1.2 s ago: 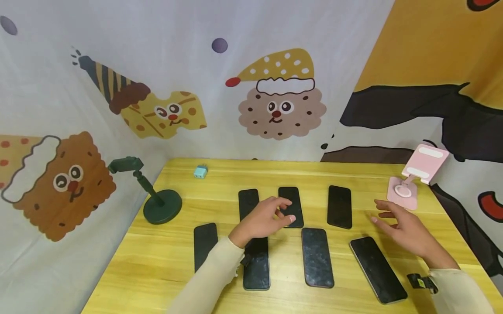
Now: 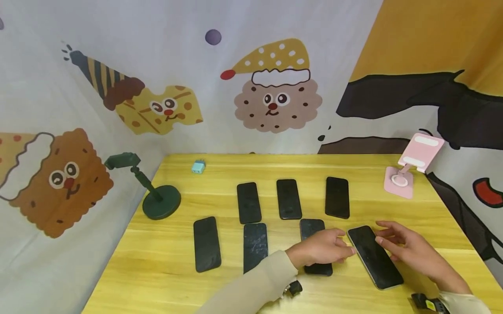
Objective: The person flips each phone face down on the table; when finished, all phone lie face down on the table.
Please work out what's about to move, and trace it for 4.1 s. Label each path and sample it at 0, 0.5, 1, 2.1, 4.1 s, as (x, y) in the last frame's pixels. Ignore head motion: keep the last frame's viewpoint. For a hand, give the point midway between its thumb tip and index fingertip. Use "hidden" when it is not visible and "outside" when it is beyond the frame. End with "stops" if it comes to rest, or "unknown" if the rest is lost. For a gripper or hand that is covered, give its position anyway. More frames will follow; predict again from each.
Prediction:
white smartphone: (375, 256) (375, 256) (372, 254) (366, 251) (365, 249)
right hand: (377, 232) (378, 233) (377, 237) (362, 236) (372, 233)

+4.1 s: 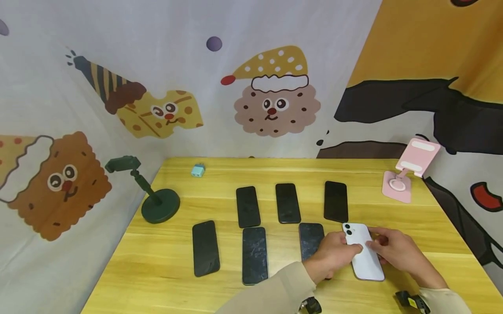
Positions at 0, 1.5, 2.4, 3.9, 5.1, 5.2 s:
pink smartphone: (311, 239) (311, 239) (313, 253) (316, 250) (310, 249) (309, 250)
right hand: (371, 237) (339, 224) (325, 237) (321, 233) (317, 236) (317, 237)

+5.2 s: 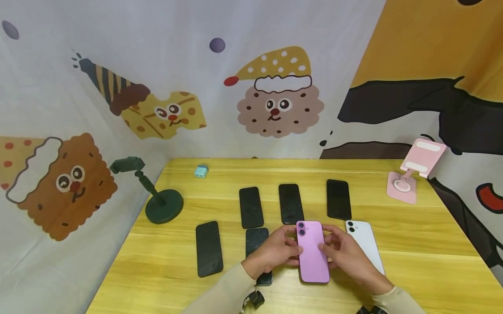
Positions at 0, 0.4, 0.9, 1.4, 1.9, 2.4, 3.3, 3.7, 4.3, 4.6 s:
pink smartphone: (313, 251) (311, 254) (311, 252) (310, 245) (306, 239) stops
left hand: (304, 243) (301, 244) (304, 243) (302, 234) (292, 233) (269, 233) (247, 240) (243, 237) (256, 240) (258, 239)
right hand: (320, 238) (319, 243) (320, 241) (320, 235) (316, 234) (298, 231) (269, 238) (268, 240) stops

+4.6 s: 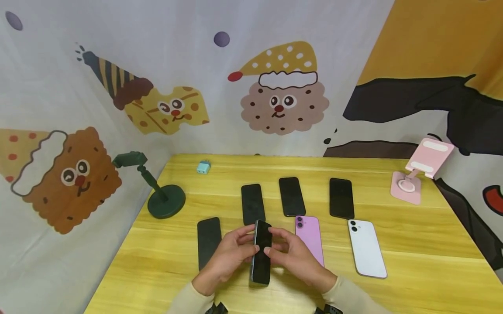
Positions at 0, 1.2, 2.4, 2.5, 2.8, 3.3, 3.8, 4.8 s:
teal smartphone: (261, 252) (261, 246) (258, 250) (257, 250) (256, 253) (255, 257) (253, 257) (249, 237)
left hand: (260, 236) (263, 228) (252, 237) (252, 238) (254, 242) (254, 243) (254, 242) (246, 228)

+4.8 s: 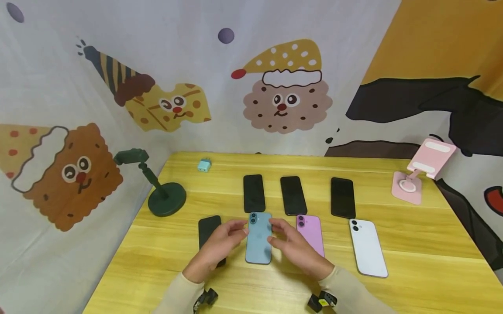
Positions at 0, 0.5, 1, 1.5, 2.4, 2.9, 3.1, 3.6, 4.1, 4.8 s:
teal smartphone: (259, 237) (270, 230) stops
black smartphone: (208, 231) (208, 231) (208, 231) (208, 231) (219, 241) (219, 238) (219, 238) (224, 235) (231, 235) (227, 233)
left hand: (248, 227) (228, 225) (206, 226) (198, 229) (197, 227) (201, 226) (204, 224) (218, 223) (226, 227) (217, 226)
right hand: (269, 229) (259, 221) (241, 220) (228, 226) (225, 230) (221, 231) (220, 230) (221, 222) (227, 222) (231, 218)

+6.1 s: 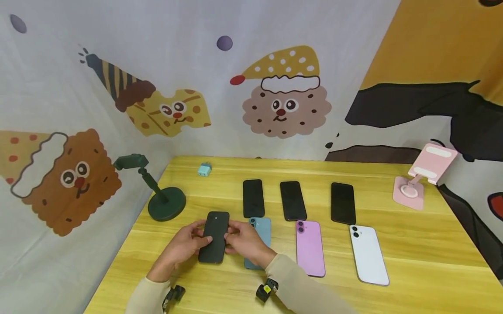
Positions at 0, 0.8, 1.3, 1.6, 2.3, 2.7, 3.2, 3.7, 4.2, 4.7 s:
left hand: (210, 230) (211, 232) (210, 228) (215, 221) (235, 204) (241, 197) (245, 192) (244, 190) (249, 192) (255, 187)
right hand: (225, 229) (226, 233) (228, 232) (232, 229) (249, 205) (257, 196) (263, 192) (262, 192) (261, 193) (258, 189)

